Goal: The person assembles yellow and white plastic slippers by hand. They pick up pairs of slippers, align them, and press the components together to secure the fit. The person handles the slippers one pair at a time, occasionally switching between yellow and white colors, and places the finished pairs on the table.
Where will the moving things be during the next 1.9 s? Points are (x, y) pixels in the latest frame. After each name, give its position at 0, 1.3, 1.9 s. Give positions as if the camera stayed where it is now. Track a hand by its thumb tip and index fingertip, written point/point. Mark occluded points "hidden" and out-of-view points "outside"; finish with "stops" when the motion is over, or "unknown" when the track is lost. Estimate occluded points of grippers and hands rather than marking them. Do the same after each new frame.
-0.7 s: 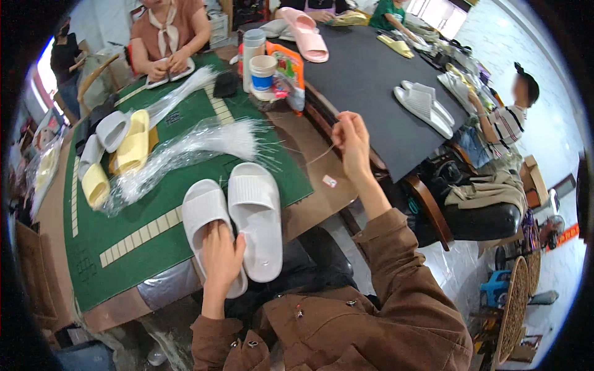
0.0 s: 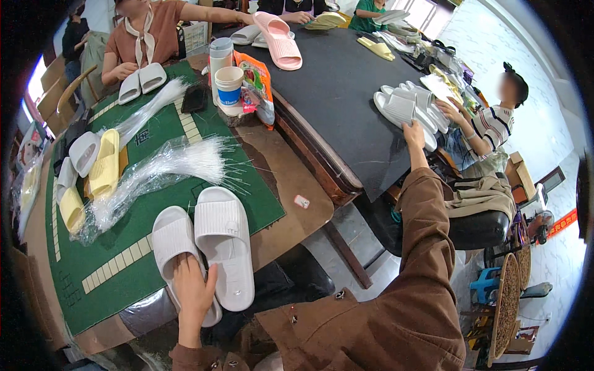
pair of white slippers: (403, 115) (363, 131) (356, 132)
left hand: (212, 268)/(190, 255) (216, 263)/(194, 246) (220, 255)/(201, 246)
right hand: (403, 121)/(412, 120) (377, 120)/(390, 108) (372, 126)/(369, 113)

